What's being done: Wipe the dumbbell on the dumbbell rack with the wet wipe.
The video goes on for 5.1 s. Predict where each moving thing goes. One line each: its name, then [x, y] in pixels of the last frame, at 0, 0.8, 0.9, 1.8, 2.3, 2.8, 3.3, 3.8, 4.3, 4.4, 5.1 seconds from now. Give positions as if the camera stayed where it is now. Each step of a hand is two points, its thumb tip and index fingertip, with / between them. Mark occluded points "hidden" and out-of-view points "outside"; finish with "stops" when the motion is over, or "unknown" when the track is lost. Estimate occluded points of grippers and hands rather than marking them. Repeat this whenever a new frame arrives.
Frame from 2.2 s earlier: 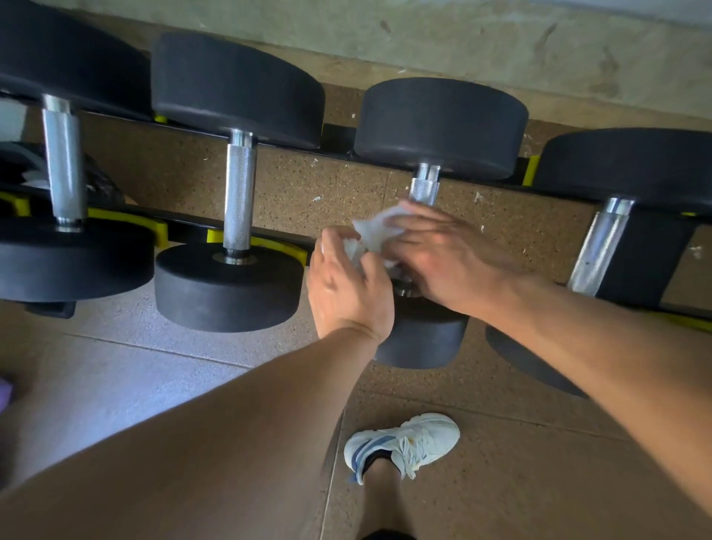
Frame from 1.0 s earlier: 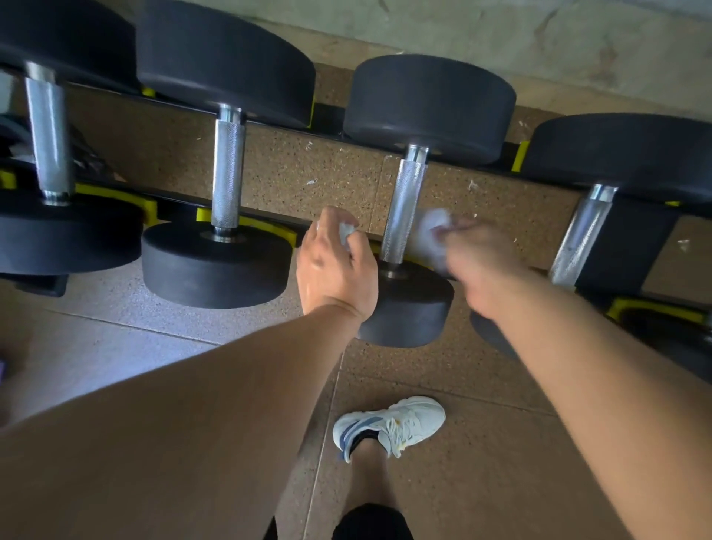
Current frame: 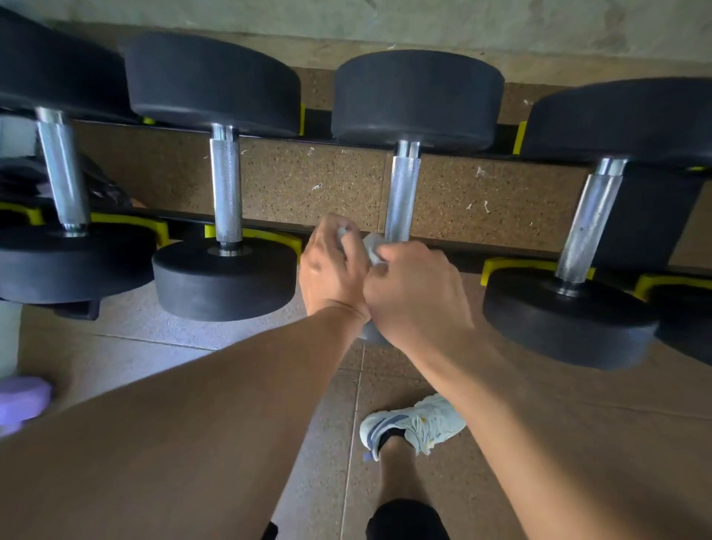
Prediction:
white wet wipe: [375, 247] [362, 219] [365, 217] [204, 144] [212, 150] [229, 165] [228, 151] [233, 164] [225, 143] [225, 144] [231, 150]
balled-up white wipe: [343, 236] [173, 207] [173, 208] [173, 221] [180, 227] [171, 224] stops
left hand: [344, 233]/[357, 236] [177, 198]/[187, 205] [186, 215]/[200, 229] [181, 212]/[180, 230] [186, 219]/[196, 231] [168, 215]/[192, 232] [174, 214]/[186, 230] [170, 216]/[188, 232] [170, 216]/[192, 231] [168, 214]/[191, 230] [173, 217]/[190, 230]
right hand: [380, 261]/[388, 285] [366, 215]/[380, 214] [374, 215]/[384, 219] [200, 129]/[206, 132] [216, 140]/[212, 150] [241, 162]/[242, 172] [244, 142]/[221, 141] [239, 173]/[236, 182] [204, 126]/[233, 134] [195, 133]/[240, 137] [237, 162]/[228, 127]

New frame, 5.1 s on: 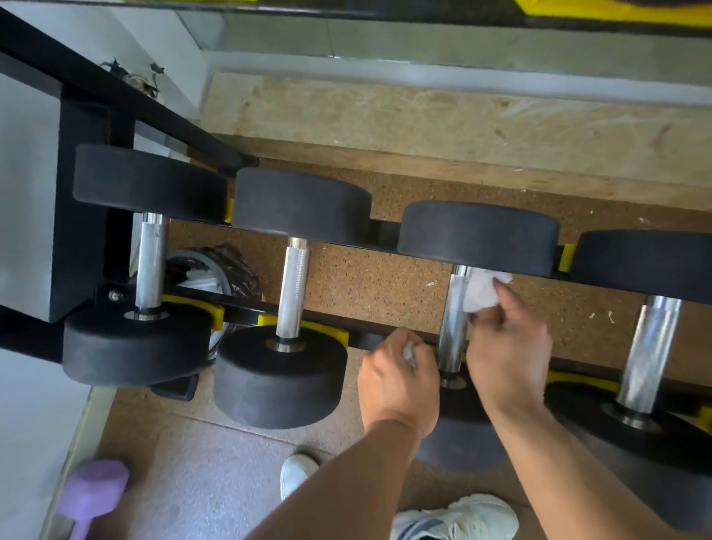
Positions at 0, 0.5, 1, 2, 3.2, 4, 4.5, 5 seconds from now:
white wet wipe: [483, 288] [478, 275] [451, 283] [458, 353] hidden [445, 389] [435, 323] [441, 321]
balled-up white wipe: [408, 353] [409, 352] [409, 350] [407, 349] [403, 338] [398, 331] stops
left hand: [414, 348]/[425, 361] [416, 348]/[426, 362] [412, 345]/[425, 357] [416, 340]/[425, 353] [413, 329]/[417, 351] [404, 329]/[413, 335] [400, 331]/[412, 339] [398, 328]/[406, 328]
right hand: [490, 301]/[481, 268] [469, 272]/[459, 291] [490, 310]/[460, 274] [461, 347]/[460, 339] [426, 340]/[429, 344] [446, 386]/[453, 397] [461, 355]/[443, 354] [460, 320]/[442, 307]

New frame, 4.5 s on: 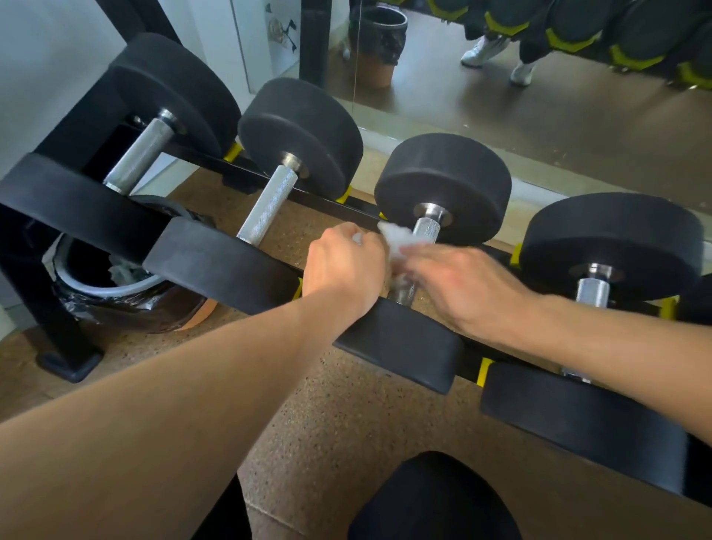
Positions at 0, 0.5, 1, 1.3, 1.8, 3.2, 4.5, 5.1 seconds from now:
white wet wipe: [396, 239] [401, 256] [395, 264] [401, 270] [410, 264] [267, 157] [298, 177] [257, 201]
balled-up white wipe: [357, 238] [357, 236] [354, 241] [360, 253] [374, 264] [218, 198] [223, 205] [195, 178]
left hand: [363, 234]/[371, 252] [362, 227]/[368, 239] [357, 233]/[366, 249] [371, 245]/[374, 252] [379, 251]/[377, 270] [228, 195]/[218, 200] [234, 196]/[226, 210] [189, 174]/[202, 179]
right hand: [415, 278]/[398, 280] [420, 251]/[404, 246] [416, 243]/[396, 254] [427, 253]/[413, 266] [422, 245]/[424, 270] [279, 158]/[269, 150] [298, 175]/[286, 175] [269, 198]/[261, 192]

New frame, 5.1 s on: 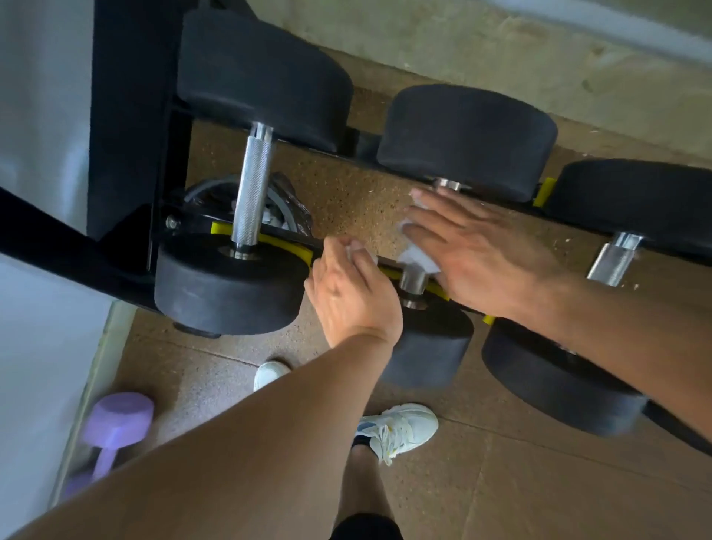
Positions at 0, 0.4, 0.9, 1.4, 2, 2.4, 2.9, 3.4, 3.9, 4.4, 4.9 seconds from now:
white wet wipe: [416, 247] [436, 296] [412, 296] [465, 211] [453, 217] [473, 218] [472, 223] [447, 219] [401, 200] [398, 199] [400, 271]
balled-up white wipe: [358, 252] [364, 258] [374, 258] [384, 265] [387, 266] [388, 266] [388, 265] [386, 263] stops
left hand: [352, 250]/[364, 249] [343, 251]/[362, 251] [353, 251]/[374, 251] [357, 251]/[381, 253] [360, 253]/[384, 254] [360, 253]/[383, 255] [362, 251]/[386, 256] [362, 249]/[383, 254] [363, 254]/[385, 255] [363, 248]/[386, 252] [364, 247]/[386, 259]
right hand: [438, 253]/[410, 223] [432, 288]/[428, 279] [410, 301]/[405, 310] [477, 205]/[488, 195] [459, 224]/[440, 223] [486, 215]/[471, 199] [483, 224]/[473, 210] [476, 243]/[468, 223] [422, 215]/[412, 199] [448, 225]/[407, 187] [398, 278]/[389, 282]

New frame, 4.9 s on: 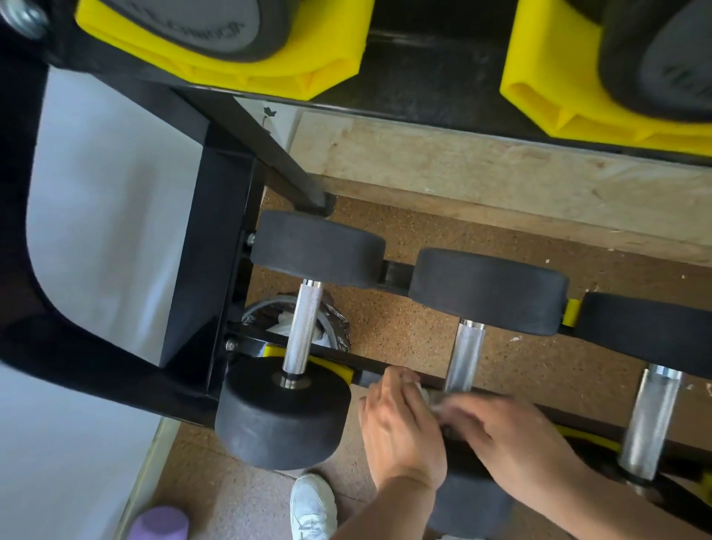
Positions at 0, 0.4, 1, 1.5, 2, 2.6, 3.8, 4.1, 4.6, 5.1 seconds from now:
white wet wipe: [438, 403] [442, 379] [440, 401] [321, 286] [312, 294] [317, 344] [314, 301] [324, 298] [284, 317] [279, 321]
balled-up white wipe: [422, 393] [427, 390] [321, 370] [244, 355] [246, 358] [244, 358] [250, 356] [249, 355] [241, 351] [282, 357]
left hand: [403, 381]/[424, 391] [412, 378]/[429, 386] [396, 369]/[432, 382] [245, 342]/[254, 356] [250, 341]/[259, 353] [244, 346]/[262, 360] [250, 343]/[262, 357] [251, 343]/[266, 355] [245, 341]/[261, 350] [278, 326]/[274, 342]
right hand: [437, 412]/[429, 413] [440, 413]/[440, 404] [442, 411]/[425, 415] [312, 286]/[307, 287] [298, 287]/[297, 299] [317, 340]/[305, 346] [308, 300]/[312, 302] [324, 300]/[326, 281] [287, 342]/[283, 336] [291, 329]/[279, 320]

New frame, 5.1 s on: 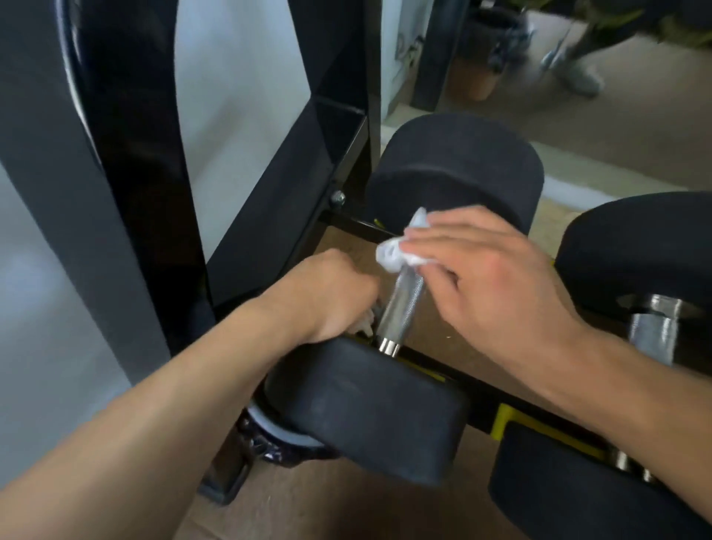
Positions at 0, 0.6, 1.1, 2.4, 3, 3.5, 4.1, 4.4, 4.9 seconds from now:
white wet wipe: [400, 249] [408, 279] [427, 342] [408, 227] [456, 256] [434, 234] [447, 238] [437, 236] [452, 219]
balled-up white wipe: [367, 322] [382, 295] [371, 309] [393, 269] [387, 229] [382, 223] [390, 217] [388, 219] [387, 213]
left hand: [374, 276]/[361, 298] [364, 257]/[362, 282] [369, 261]/[359, 287] [408, 239]/[404, 241] [432, 204]/[413, 228] [412, 225]/[410, 233] [425, 217]/[406, 231] [420, 216]/[403, 234] [416, 217]/[407, 225]
right hand: [417, 261]/[396, 251] [396, 283]/[374, 283] [412, 357]/[392, 355] [439, 258]/[406, 215] [431, 241]/[459, 266] [448, 237]/[434, 228] [450, 236]/[497, 243] [431, 228]/[430, 241] [446, 229]/[443, 213]

